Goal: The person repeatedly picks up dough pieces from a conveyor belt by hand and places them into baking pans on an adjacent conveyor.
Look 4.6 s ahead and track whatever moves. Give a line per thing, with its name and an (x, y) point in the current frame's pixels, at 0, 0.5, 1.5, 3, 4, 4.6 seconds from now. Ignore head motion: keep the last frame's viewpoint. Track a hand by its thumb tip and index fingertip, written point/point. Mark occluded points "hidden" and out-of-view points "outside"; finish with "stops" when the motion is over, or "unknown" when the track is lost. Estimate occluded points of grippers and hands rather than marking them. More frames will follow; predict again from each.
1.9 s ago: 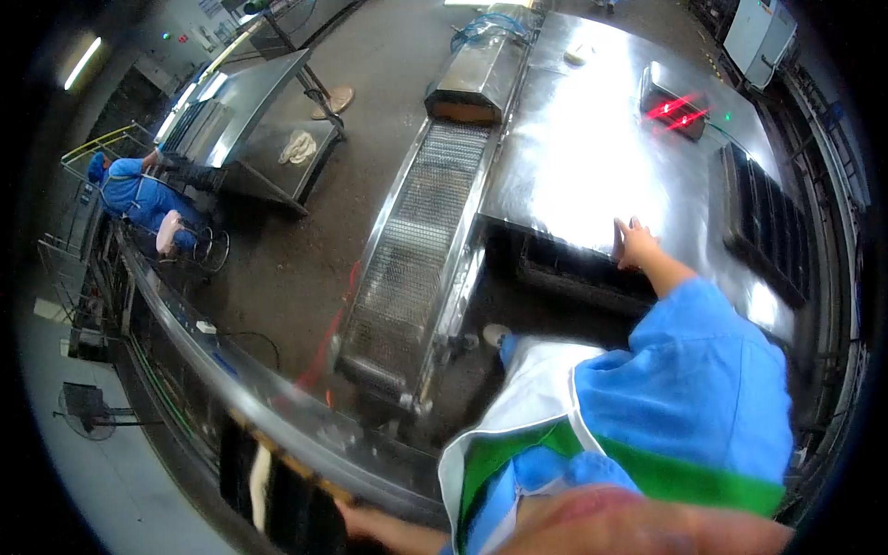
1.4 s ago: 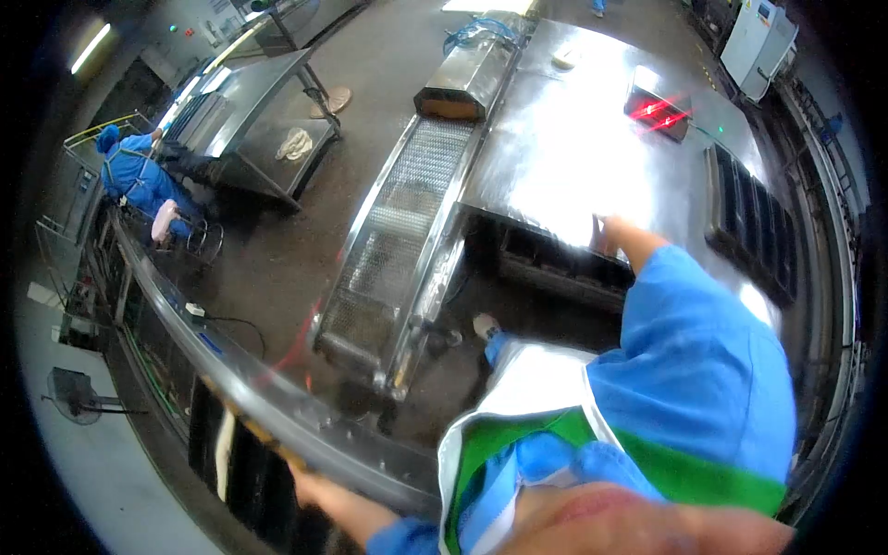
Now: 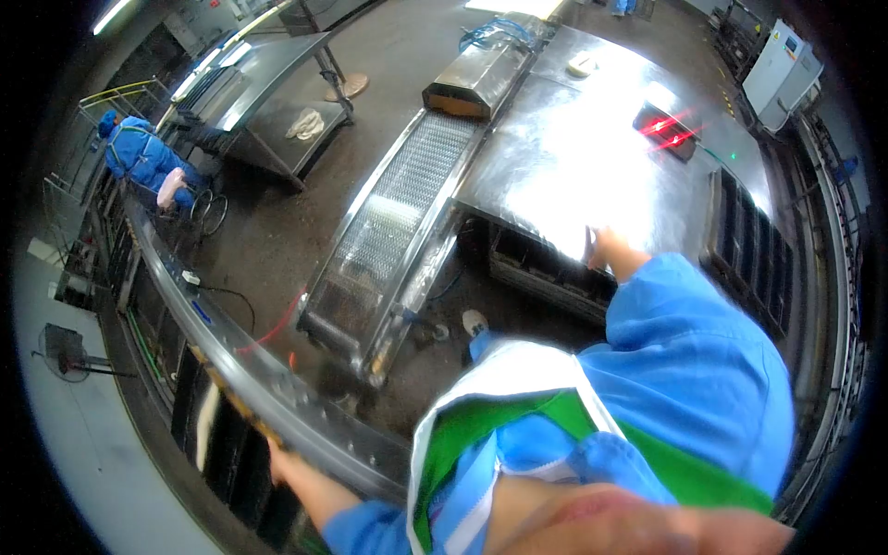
black five-slot baking pan: (233, 451) (232, 461) (235, 477) (233, 454) (237, 473) (244, 478)
left hand: (273, 427)/(266, 459) (273, 442)/(279, 484) (283, 455)/(290, 502) (268, 449)/(283, 479) (281, 454)/(286, 481) (288, 453)/(292, 462)
right hand: (594, 265)/(594, 230) (603, 242)/(600, 214) (594, 241)/(590, 216) (599, 254)/(595, 220) stops

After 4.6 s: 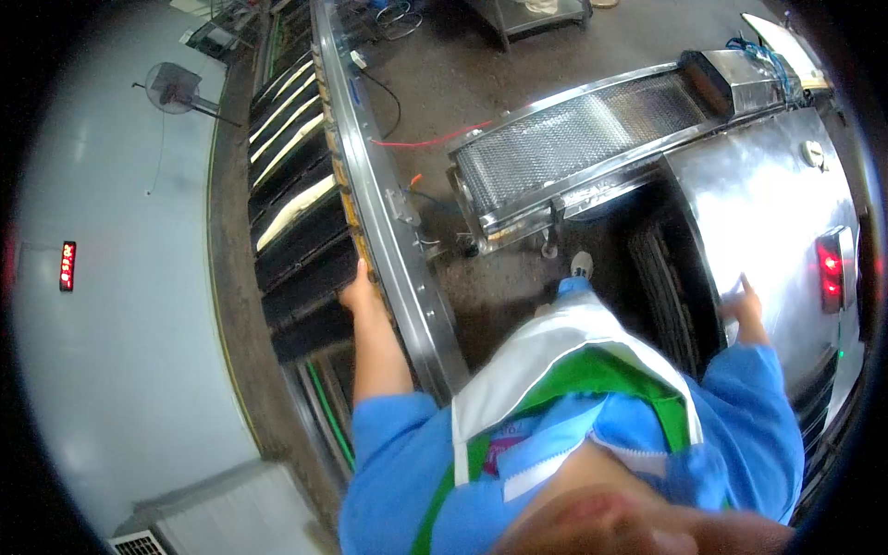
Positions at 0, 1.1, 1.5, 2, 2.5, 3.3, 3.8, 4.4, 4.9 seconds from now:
black five-slot baking pan: (305, 258) (303, 244) (305, 240) (314, 243) (315, 241) (298, 215) (308, 167) (327, 86) (309, 108)
long dough piece: hidden hidden hidden (683, 91) (683, 91) (683, 91) (683, 91) (625, 71) (592, 55)
left hand: (364, 260)/(360, 269) (357, 243)/(351, 266) (356, 243)/(362, 258) (355, 245)/(363, 259) (357, 244)/(363, 260) (352, 219)/(335, 251) (343, 183)/(346, 199) (355, 119)/(334, 149) (372, 118)/(334, 159)
right hand: (727, 309)/(744, 277) (728, 313)/(745, 276) (727, 308)/(746, 273) (723, 315)/(746, 274) (724, 315)/(747, 272) (729, 320)/(750, 283) (730, 307)/(744, 292) (665, 106)/(649, 85) (637, 56)/(630, 62)

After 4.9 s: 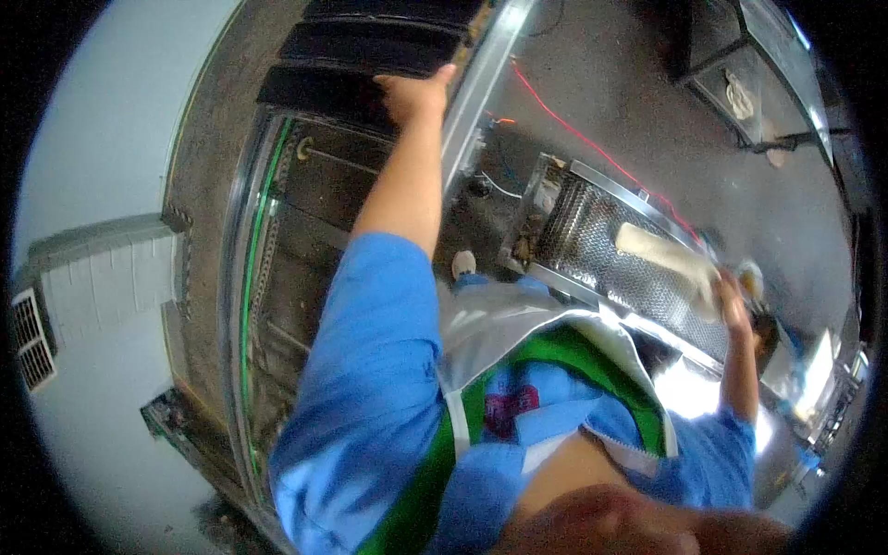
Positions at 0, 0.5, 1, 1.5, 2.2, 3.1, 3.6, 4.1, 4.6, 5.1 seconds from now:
black five-slot baking pan: (377, 28) (223, 155) (290, 145) (308, 181) (278, 254) (259, 237) (284, 204) (322, 154) (288, 164) (262, 202)
long dough piece: (687, 266) (167, 193) (276, 210) (283, 264) (270, 328) (267, 300) (278, 274) (291, 241) (262, 245) (255, 274)
long dough piece: hidden hidden hidden (727, 314) (705, 276) (249, 268) stops
long dough piece: hidden hidden hidden hidden hidden hidden hidden (713, 338) (676, 305) (568, 226)
left hand: (450, 71)/(376, 79) (218, 175)/(251, 158) (278, 174)/(255, 177) (293, 249)/(275, 231) (286, 314)/(268, 298) (296, 277)/(266, 263) (306, 259)/(286, 237) (307, 227)/(290, 206) (278, 234)/(260, 216) (280, 267)/(259, 249)
right hand: (717, 282)/(710, 268) (283, 137)/(300, 94) (536, 174)/(523, 127) (696, 299)/(705, 270) (711, 289)/(718, 270) (269, 260)/(252, 216) (699, 275)/(711, 247) (702, 348)/(718, 322) (687, 325)/(696, 312) (548, 228)/(537, 184)

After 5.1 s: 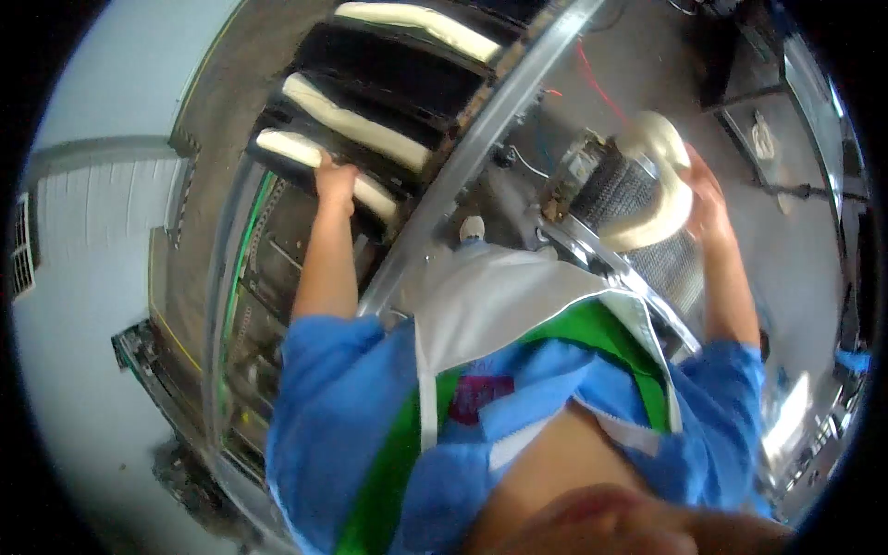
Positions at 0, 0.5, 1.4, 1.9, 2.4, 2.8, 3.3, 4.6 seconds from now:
black five-slot baking pan: (386, 83) (347, 69) (400, 88) (379, 104) (360, 99) (388, 29) (452, 3) outside
long dough piece: (329, 168) (311, 164) (334, 189) (314, 206) (286, 174) (318, 81) (394, 54) (394, 54)
long dough piece: (669, 187) (382, 68) (351, 101) stops
long dough piece: hidden hidden (720, 286) (716, 262) (620, 17) (444, 7) stops
left hand: (355, 169)/(328, 149) (345, 175)/(318, 150) (313, 198)/(307, 185) (302, 216)/(296, 204) (293, 218)/(279, 197) (317, 131)/(294, 116) (424, 88)/(392, 71) (410, 77)/(383, 90)
right hand: (686, 172)/(667, 143) (392, 60)/(393, 31) (722, 296)/(735, 279) (725, 271)/(730, 265) (633, 17)/(611, 7) (478, 3)/outside (728, 127)/(727, 127) (775, 194)/(777, 186)

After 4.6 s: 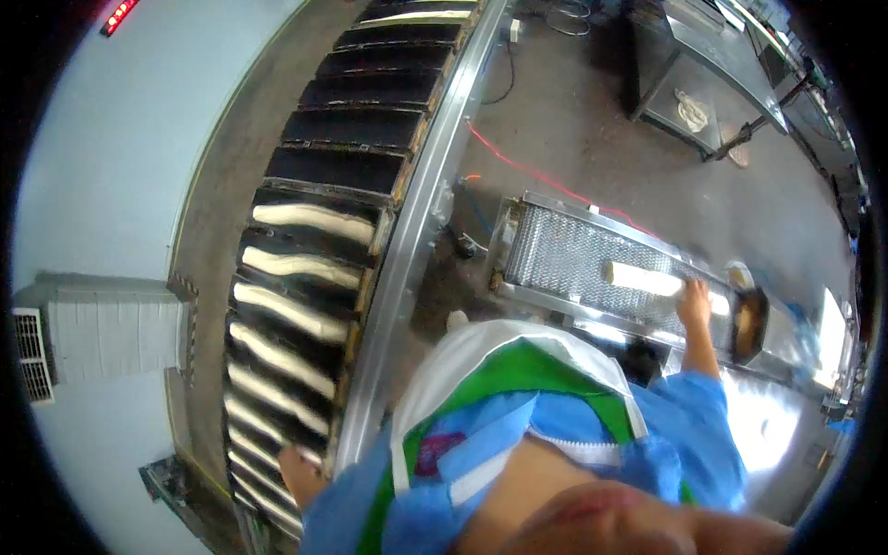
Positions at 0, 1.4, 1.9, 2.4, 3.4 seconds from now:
black five-slot baking pan: (366, 100) (366, 100) (384, 121) (376, 167) (344, 209)
long dough piece: (666, 286) (381, 104) stops
long dough piece: hidden hidden (727, 191) (720, 214) (374, 113)
left hand: (287, 440)/(281, 444) (352, 153)/(330, 165) (358, 162)/(359, 178) (351, 230)/(350, 250) (314, 282)/(312, 297)
right hand: (687, 301)/(690, 282) (515, 84)/(504, 63) (723, 206)/(724, 185) (731, 214)/(730, 207) (413, 99)/(407, 81)

